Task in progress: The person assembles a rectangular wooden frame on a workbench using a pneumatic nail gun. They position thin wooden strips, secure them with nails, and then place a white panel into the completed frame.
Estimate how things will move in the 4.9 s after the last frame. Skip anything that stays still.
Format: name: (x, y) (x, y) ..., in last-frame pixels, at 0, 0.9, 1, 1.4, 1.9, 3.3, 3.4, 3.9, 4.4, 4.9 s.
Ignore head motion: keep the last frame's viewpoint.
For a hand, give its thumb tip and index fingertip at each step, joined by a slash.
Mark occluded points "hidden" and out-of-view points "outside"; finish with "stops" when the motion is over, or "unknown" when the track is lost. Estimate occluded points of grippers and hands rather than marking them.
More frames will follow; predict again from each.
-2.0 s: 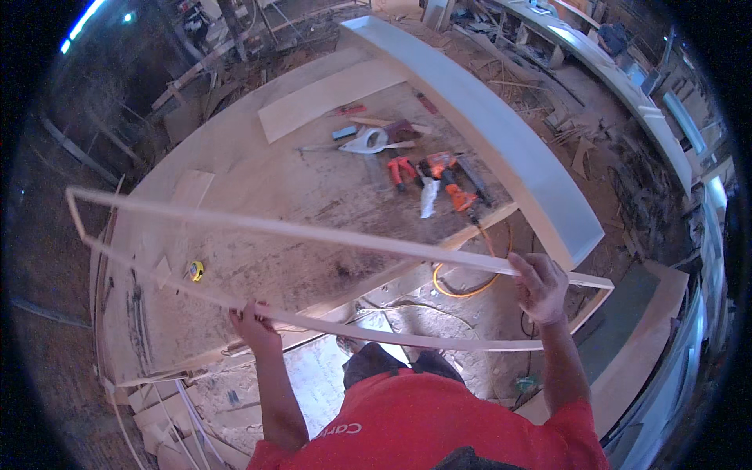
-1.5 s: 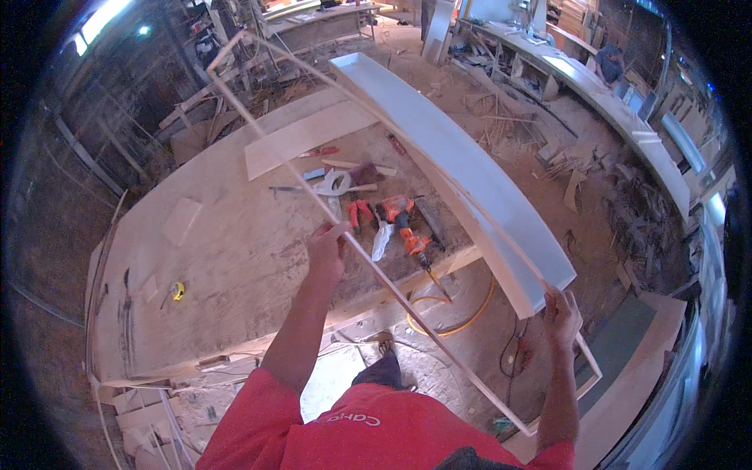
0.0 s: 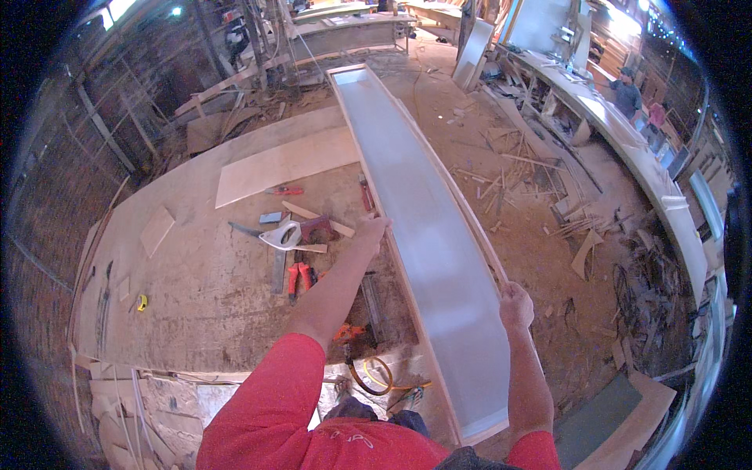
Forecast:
long thin rectangular wooden frame: (425, 221) (426, 222) (428, 223) (431, 228) (426, 240) (443, 291) (445, 294) (448, 306) (452, 315) (453, 313)
left hand: (390, 221)/(387, 217) (387, 219)/(384, 218) (387, 220)/(385, 219) (389, 222)/(386, 221) (378, 226)/(379, 226) (392, 272)/(387, 268) (391, 269)/(387, 267) (383, 267)/(380, 266) (384, 265)/(382, 263) (390, 266)/(387, 264)
right hand: (506, 288)/(506, 288) (506, 286)/(506, 288) (507, 286)/(507, 289) (511, 288)/(512, 288) (506, 290)/(506, 290) (521, 376)/(522, 366) (525, 387)/(526, 377) (526, 410)/(528, 396) stops

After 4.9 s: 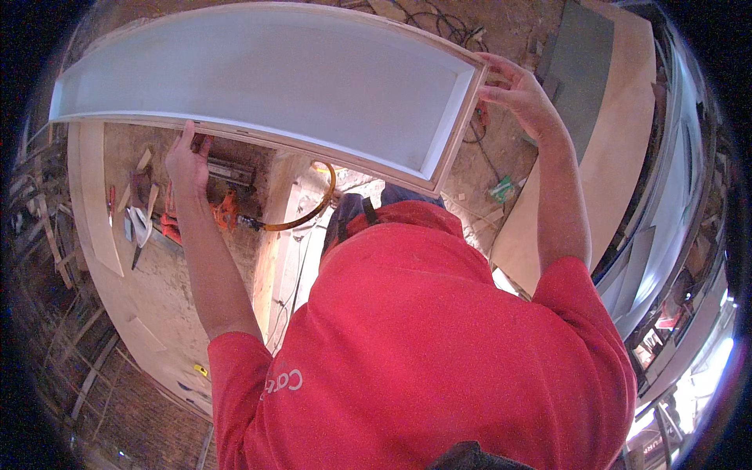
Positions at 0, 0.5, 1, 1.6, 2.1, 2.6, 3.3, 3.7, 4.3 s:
long thin rectangular wooden frame: (268, 76) (267, 70) (265, 70) (238, 70) (237, 73) (252, 73) (232, 76) (211, 64) (228, 60)
left hand: (189, 123)/(190, 123) (192, 123)/(193, 121) (194, 127)/(196, 127) (206, 117)/(210, 113) (204, 123)/(206, 123) (189, 129)/(191, 126) (204, 125)/(206, 125) (209, 114)/(215, 112) (223, 110)/(221, 112)
right hand: (478, 89)/(476, 57) (481, 87)/(475, 59) (480, 87)/(471, 58) (483, 69)/(485, 63) (488, 71)/(479, 59) (480, 81)/(472, 64) (484, 79)/(473, 63) (475, 65)/(481, 59) (478, 58)/(479, 52)

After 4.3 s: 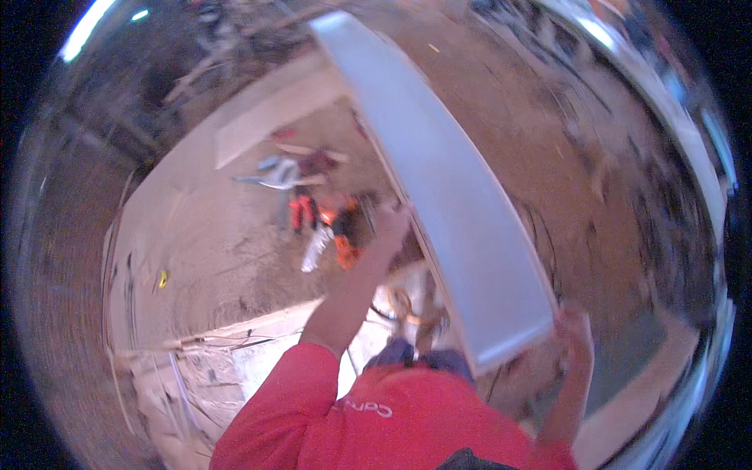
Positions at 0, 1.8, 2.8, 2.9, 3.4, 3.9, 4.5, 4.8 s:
long thin rectangular wooden frame: (444, 188) (457, 220) (398, 213) (398, 209) (382, 197) (350, 195) (342, 130) (342, 130)
left hand: (409, 208)/(403, 206) (457, 325)/(444, 308) (424, 326)/(413, 328) (427, 324)/(417, 325) (432, 336)/(421, 336) (431, 336)/(408, 345) (353, 106)/(343, 113) (319, 87)/(322, 99)
right hand: (557, 315)/(559, 312) (552, 302)/(552, 302) (532, 325)/(534, 318) (531, 320)/(533, 315) (530, 264)/(528, 260) (535, 181)/(530, 179) (545, 169)/(548, 172) (525, 143)/(526, 145)

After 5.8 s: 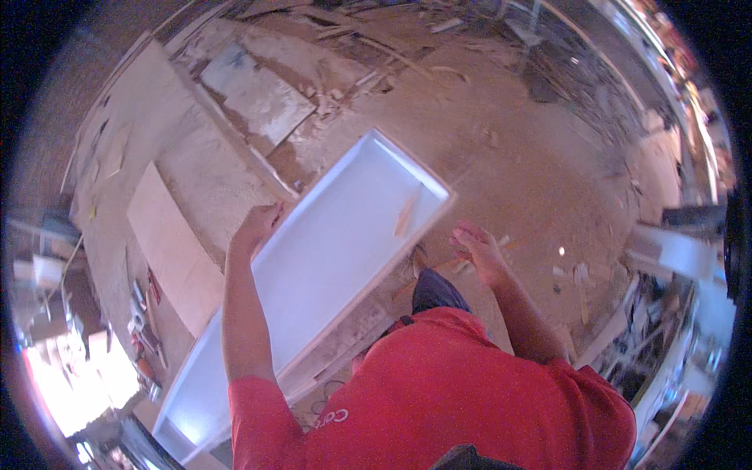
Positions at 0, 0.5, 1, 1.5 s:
long thin rectangular wooden frame: (294, 288) (311, 294) (324, 286) (330, 285)
left hand: (282, 204)/(276, 220) (309, 209)/(307, 222) (322, 202)/(315, 213) (319, 200)/(311, 209)
right hand: (459, 233)/(457, 226) (452, 226)/(442, 217) (464, 232)/(459, 225) (470, 236)/(464, 227)

